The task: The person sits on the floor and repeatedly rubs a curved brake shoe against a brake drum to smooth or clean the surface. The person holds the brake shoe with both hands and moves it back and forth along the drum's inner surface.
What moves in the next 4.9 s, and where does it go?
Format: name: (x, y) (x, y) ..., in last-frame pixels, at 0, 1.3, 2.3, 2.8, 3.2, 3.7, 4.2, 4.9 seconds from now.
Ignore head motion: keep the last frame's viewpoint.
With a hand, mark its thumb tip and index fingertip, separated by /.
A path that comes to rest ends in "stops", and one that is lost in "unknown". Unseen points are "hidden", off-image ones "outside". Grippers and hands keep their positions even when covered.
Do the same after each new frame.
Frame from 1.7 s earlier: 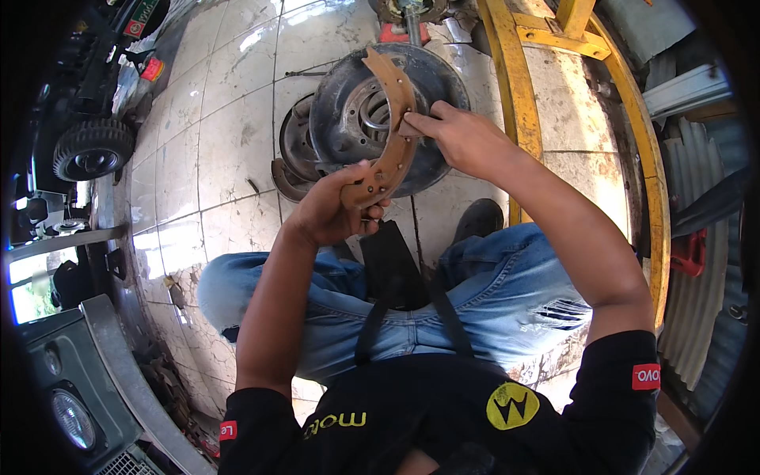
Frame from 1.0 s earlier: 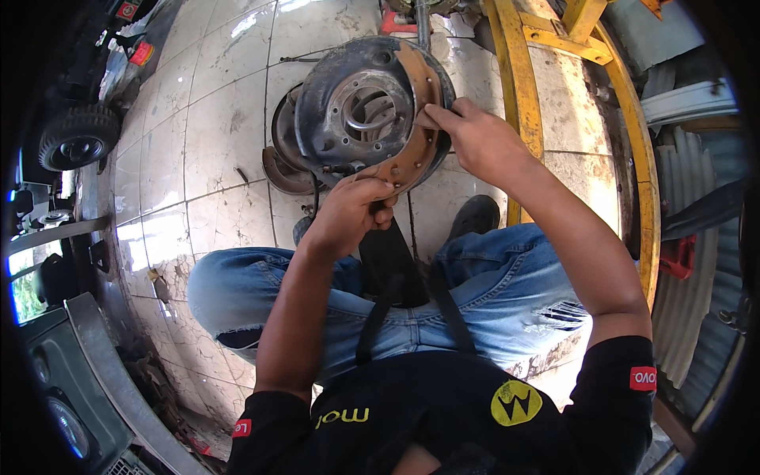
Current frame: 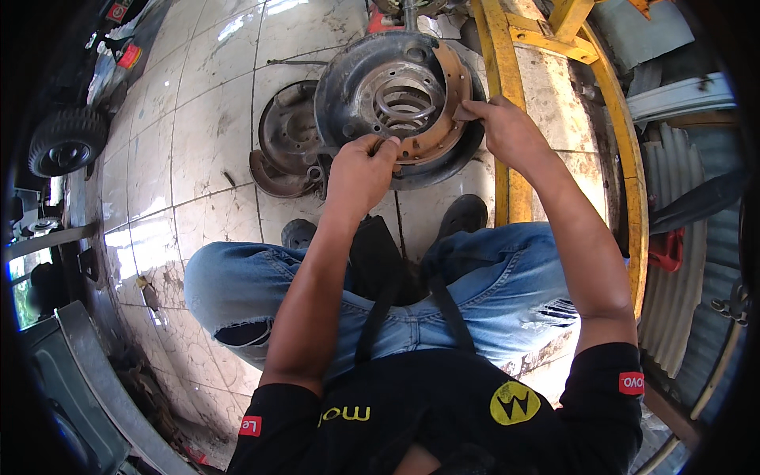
curved brown brake shoe: (452, 114) (445, 115) (446, 114) (448, 115) (447, 114) (447, 115) (458, 126) (451, 90)
piece of brown sandpaper: (464, 113) (446, 132) (454, 125) (436, 154) (450, 142) (448, 132) (469, 88) (428, 61)
left hand: (395, 139)/(391, 152) (376, 142)/(382, 157) (379, 140)/(385, 155) (379, 143)/(385, 158) (383, 143)/(388, 158) (381, 143)/(387, 160) (400, 164)/(384, 178) (319, 119)/(319, 120)
right hand: (491, 120)/(464, 101) (479, 141)/(448, 122) (481, 135)/(457, 117) (465, 158)/(442, 146) (478, 148)/(454, 141) (464, 145)/(440, 127) (467, 106)/(480, 94) (441, 71)/(439, 60)

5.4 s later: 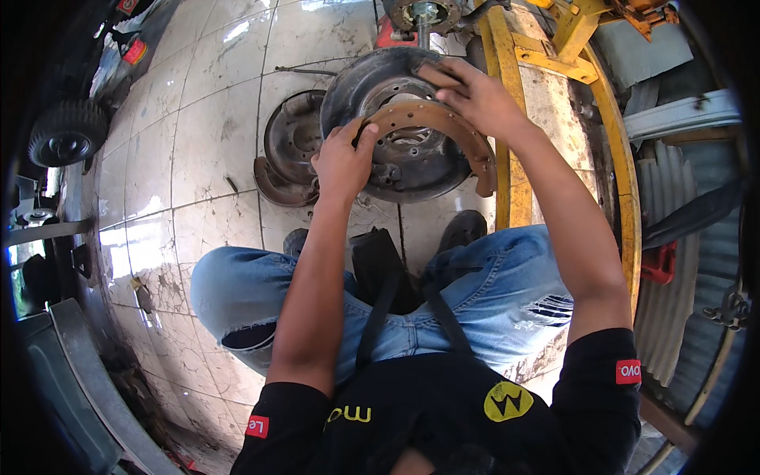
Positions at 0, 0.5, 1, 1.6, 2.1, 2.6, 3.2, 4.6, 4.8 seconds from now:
piece of brown sandpaper: (437, 78) (448, 119) (441, 122) (438, 122) (452, 122) (435, 122) (452, 122) stops
left hand: (370, 124)/(359, 120) (384, 121)/(377, 130) (391, 122)/(387, 127) stops
right hand: (437, 92)/(442, 64) (460, 128)/(459, 118) (448, 126)/(445, 117) (450, 128)/(442, 124) (460, 128)/(449, 120) (445, 127)/(436, 122) (458, 126)/(449, 119) (462, 127)/(460, 115) (463, 134)/(456, 118)

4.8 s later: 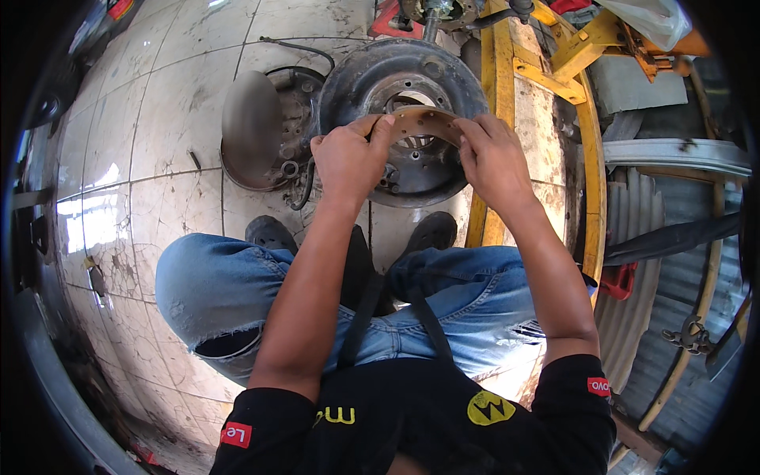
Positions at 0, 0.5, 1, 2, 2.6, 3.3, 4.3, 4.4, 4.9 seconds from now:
curved brown brake shoe: (427, 121) (427, 118) (427, 117) (425, 120) (425, 120) (431, 122) (441, 122) stops
piece of brown sandpaper: (458, 127) (443, 129) (434, 133) (437, 126) (421, 126) (468, 125) (443, 142) (436, 140) (434, 133)
right hand: (464, 140)/(459, 122) (458, 152)/(444, 125) (451, 152)/(435, 127) (457, 139)/(440, 126) (451, 140)/(428, 125) (470, 124)/(466, 109) (437, 171)/(428, 126) (434, 173)/(424, 127) (438, 174)/(430, 128)

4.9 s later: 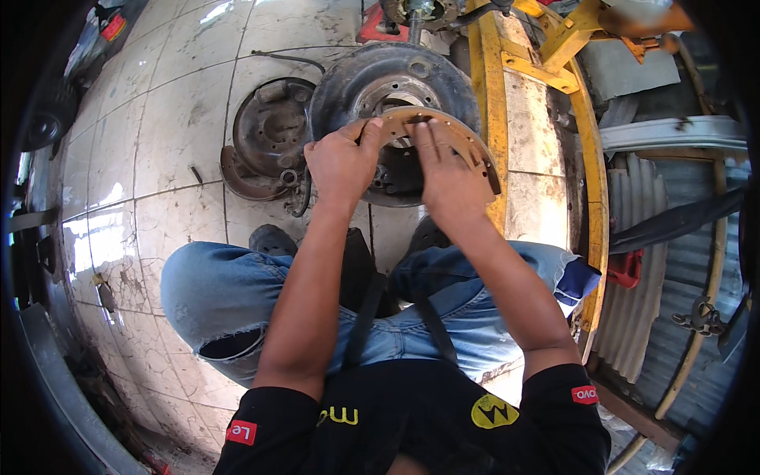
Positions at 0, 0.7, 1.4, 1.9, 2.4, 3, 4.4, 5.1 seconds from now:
curved brown brake shoe: (432, 122) (421, 118) (421, 122) (418, 120) (416, 120) (433, 123) (424, 121) (433, 126)
piece of brown sandpaper: (422, 133) (443, 118) (433, 118) (433, 118) (417, 114) (396, 106) (437, 104) (402, 109)
right hand: (429, 173)/(417, 128) (429, 156)/(431, 104) (436, 155)/(426, 100) (459, 154)/(437, 116) (438, 144)/(430, 92) (410, 148)/(400, 104) (417, 125)/(431, 100) (406, 131)/(417, 104)

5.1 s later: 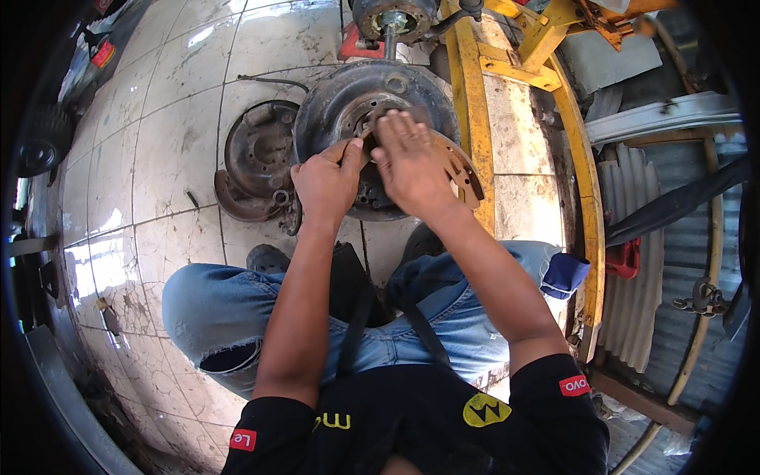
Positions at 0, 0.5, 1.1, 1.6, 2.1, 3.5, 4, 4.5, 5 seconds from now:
curved brown brake shoe: (413, 138) (398, 132) (398, 136) (411, 138) (401, 134) (408, 138) (393, 137) (404, 141) (402, 138)
piece of brown sandpaper: (382, 123) (405, 116) (398, 118) (369, 126) (421, 114) (361, 126) (403, 111) (379, 120) (390, 115)
left hand: (356, 141)/(353, 144) (317, 131)/(344, 147) (308, 132)/(345, 147) (312, 132)/(342, 149) (315, 130)/(340, 152) stops
right hand: (387, 144)/(396, 117) (387, 141)/(394, 112) (385, 140)/(391, 113) (371, 153)/(379, 123) (401, 135)/(414, 111) (373, 153)/(378, 123) (388, 140)/(398, 111) (383, 145)/(390, 114) (376, 147)/(388, 109)

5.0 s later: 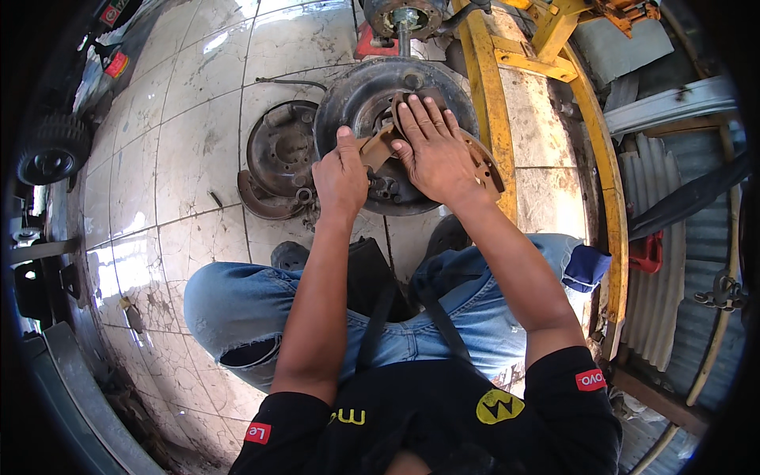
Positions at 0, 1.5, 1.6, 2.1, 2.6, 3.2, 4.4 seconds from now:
piece of brown sandpaper: (407, 110) (390, 119) (421, 106) (379, 123) (415, 116) (440, 106) (446, 107)
right hand: (395, 142)/(405, 105) (397, 138)/(406, 114) (409, 132)/(419, 109) (389, 145)/(394, 113) (400, 138)/(407, 110) (423, 126)/(436, 107) (433, 122)/(447, 98)

